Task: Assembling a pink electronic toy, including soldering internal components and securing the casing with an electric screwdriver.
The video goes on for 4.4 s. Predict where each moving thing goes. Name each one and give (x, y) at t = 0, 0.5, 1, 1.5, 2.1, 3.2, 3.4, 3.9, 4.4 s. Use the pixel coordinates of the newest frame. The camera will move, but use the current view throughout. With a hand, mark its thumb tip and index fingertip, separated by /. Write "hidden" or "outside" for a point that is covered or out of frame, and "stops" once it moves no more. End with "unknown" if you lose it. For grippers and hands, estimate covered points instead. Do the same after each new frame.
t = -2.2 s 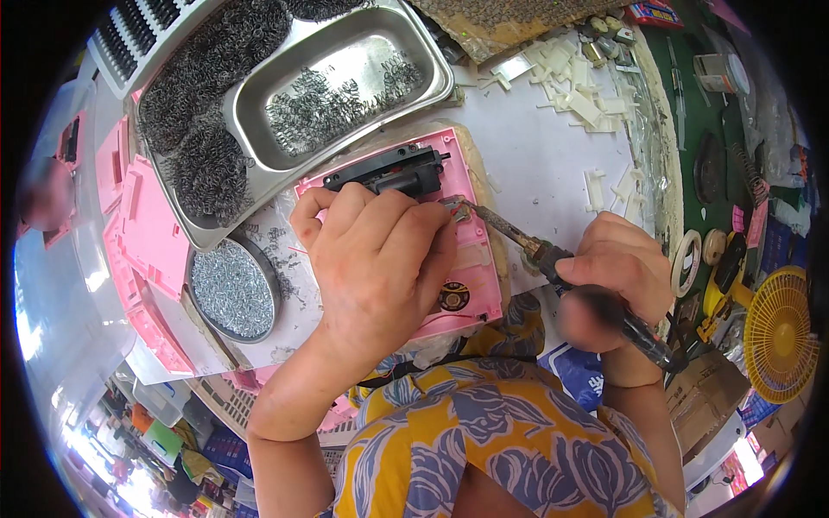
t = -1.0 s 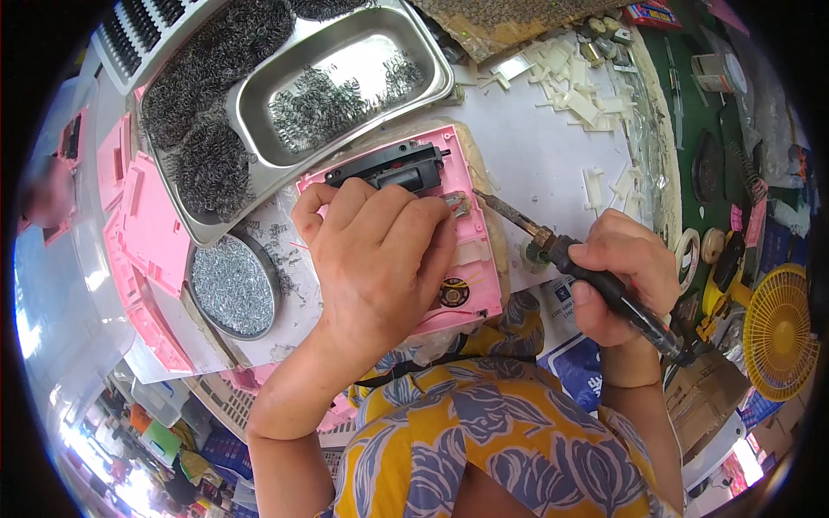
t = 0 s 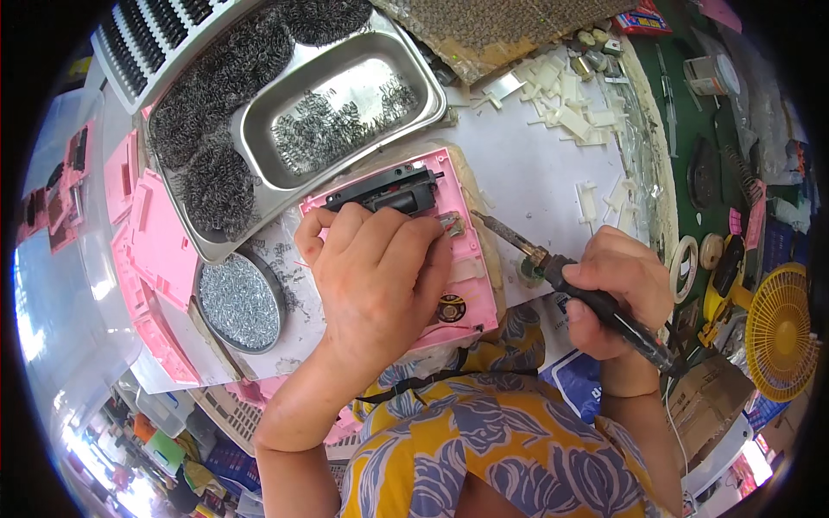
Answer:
black soldering iron: (565, 273) (565, 273) (566, 276) (568, 277) (588, 272) (441, 178) (429, 175) (437, 179) (440, 187)
thin red wire: hidden hidden hidden hidden (358, 245) (410, 238) (411, 236) (404, 234) (401, 234)
left hand: (437, 238)/(435, 235) (439, 245)/(437, 226) (436, 260)/(439, 242) (432, 256)/(436, 244) (347, 283)/(325, 261) (388, 252)/(384, 243) (395, 261)/(390, 247) (385, 256)/(379, 246) (385, 249)/(392, 249)
right hand: (569, 291)/(570, 271) (569, 293)/(571, 270) (569, 296)/(573, 275) (570, 298)/(577, 274) (593, 296)/(604, 264) (425, 238)/(409, 140) (419, 227)/(389, 141) (423, 232)/(399, 152) (413, 241)/(391, 156)

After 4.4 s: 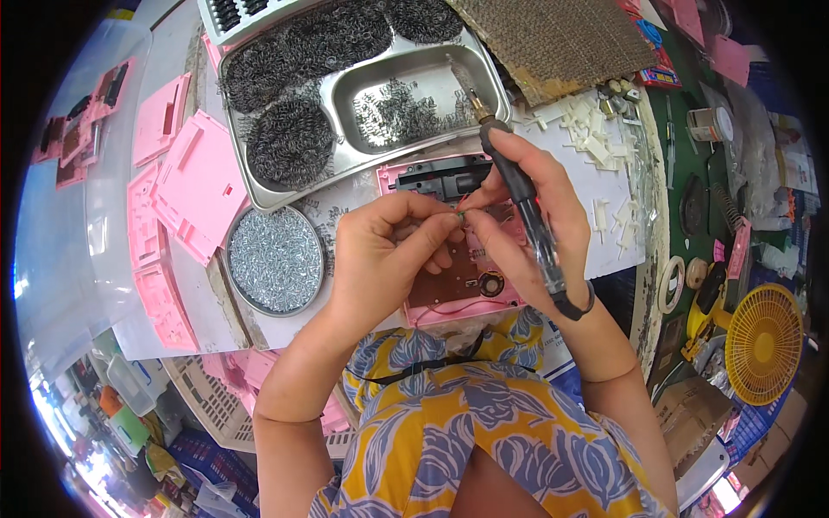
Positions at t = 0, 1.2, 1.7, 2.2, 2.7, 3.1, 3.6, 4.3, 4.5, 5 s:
black soldering iron: (514, 174) (550, 250) (548, 249) (561, 249) (559, 242) (550, 240) (547, 236) (604, 256) (608, 252) (608, 250)
thin red wire: (460, 214) (452, 207) (453, 206) (453, 204) (450, 206) (449, 207) (451, 208) (445, 207) stops
left hand: (450, 221)/(454, 223) (444, 218)/(439, 211) (445, 217)/(439, 211) (446, 216)/(439, 213) (447, 217)/(439, 212) (447, 215)/(441, 212) (449, 214)/(441, 215) (447, 212)/(439, 215) (446, 211)/(439, 214) (443, 212)/(435, 209)
right hand: (478, 216)/(488, 141) (543, 269)/(551, 245) (535, 267)/(543, 248) (557, 270)/(559, 250) (559, 262)/(558, 239) (547, 261)/(545, 239) (544, 255)/(544, 234) (602, 284)/(617, 251) (606, 277)/(619, 247) (607, 273)/(619, 241)

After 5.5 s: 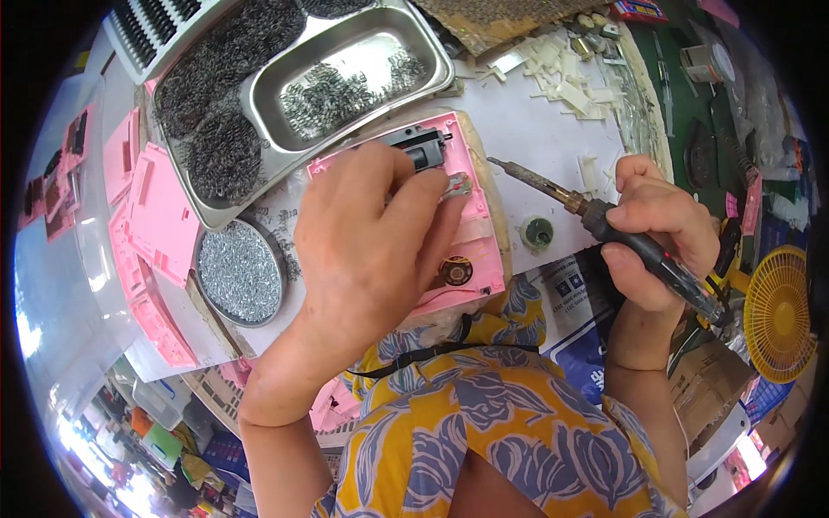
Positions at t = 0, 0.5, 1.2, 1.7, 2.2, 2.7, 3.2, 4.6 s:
black soldering iron: (605, 223) (604, 224) (558, 238) (555, 240) (545, 250) (549, 247) (553, 249) (616, 249)
left hand: (438, 204)/(438, 184) (437, 200)/(434, 188) (434, 203)/(434, 189) (438, 203)/(427, 203) (440, 202)/(429, 202) (433, 203)/(435, 191) (442, 202)/(429, 203) (440, 198)/(429, 197)
right hand: (597, 249)/(616, 213) (595, 252)/(610, 221) (552, 251)/(565, 228) (544, 253)/(560, 231) (535, 260)/(547, 248) (539, 257)/(552, 245) (541, 260)/(554, 248) (604, 264)/(629, 245)

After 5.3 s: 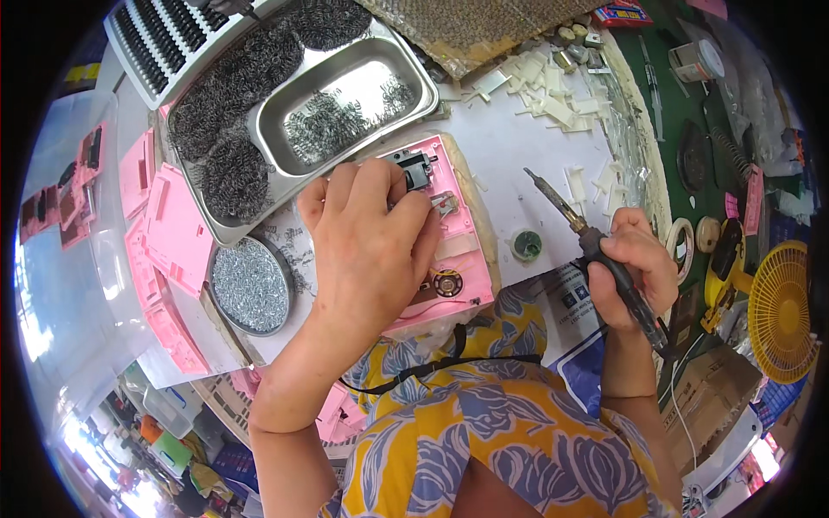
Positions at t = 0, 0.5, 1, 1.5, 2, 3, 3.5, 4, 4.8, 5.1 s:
black soldering iron: (596, 246) (596, 245) (599, 250) (570, 307) (540, 297) (556, 293) (547, 297) (559, 291) (581, 276) (577, 270)
left hand: (421, 220)/(417, 212) (427, 220)/(419, 208) (446, 281)/(452, 264) (430, 273)/(430, 263) (433, 272)/(433, 264) (435, 287)/(446, 269) (434, 276)/(445, 265) (434, 284)/(445, 264) (425, 217)/(423, 204) (421, 220)/(420, 212)
right hand: (586, 261)/(607, 241) (587, 260)/(609, 241) (589, 266)/(612, 247) (566, 318)/(575, 301) (536, 311)/(538, 294) (555, 308)/(561, 286) (543, 313)/(547, 292) (556, 308)/(564, 279) (577, 290)/(590, 264) (576, 285)/(587, 257)

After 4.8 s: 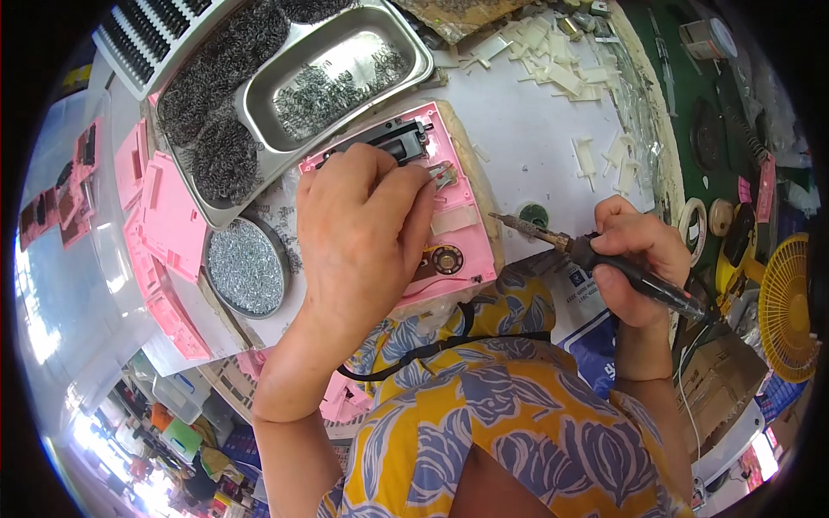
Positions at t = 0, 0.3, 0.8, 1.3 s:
black soldering iron: (591, 255) (586, 249) (736, 230) (772, 211)
left hand: (422, 190)/(418, 176) (417, 193)/(415, 185) (398, 188)/(395, 178) (407, 184)/(401, 175)
right hand: (586, 271)/(599, 242) (584, 265)/(596, 235) (736, 228)/(742, 218) (767, 177)/(766, 180)

